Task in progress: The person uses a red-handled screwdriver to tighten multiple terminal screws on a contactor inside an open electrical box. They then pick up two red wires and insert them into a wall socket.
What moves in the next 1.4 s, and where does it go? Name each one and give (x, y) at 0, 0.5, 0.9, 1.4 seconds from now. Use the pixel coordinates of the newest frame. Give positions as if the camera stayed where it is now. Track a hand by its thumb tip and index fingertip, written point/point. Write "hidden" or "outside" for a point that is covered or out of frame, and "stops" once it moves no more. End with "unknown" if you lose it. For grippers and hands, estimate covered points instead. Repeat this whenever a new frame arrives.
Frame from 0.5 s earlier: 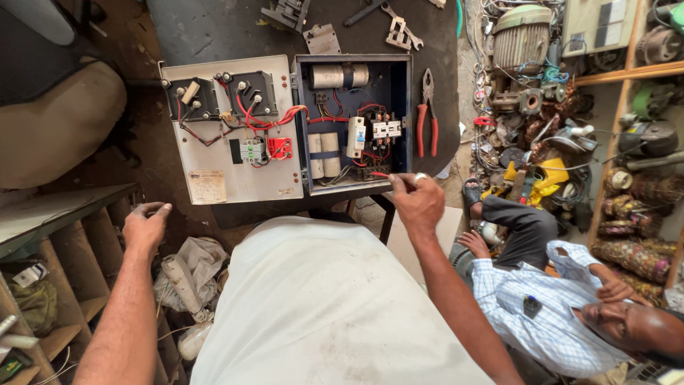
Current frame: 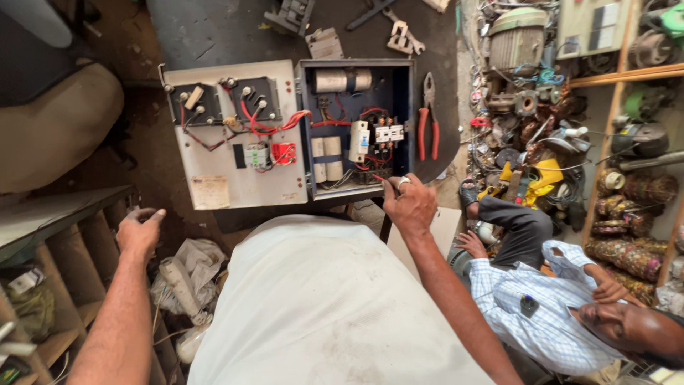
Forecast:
left hand: (164, 209)/(154, 210) (170, 196)/(162, 195) (177, 170)/(191, 172) (163, 206)/(188, 182)

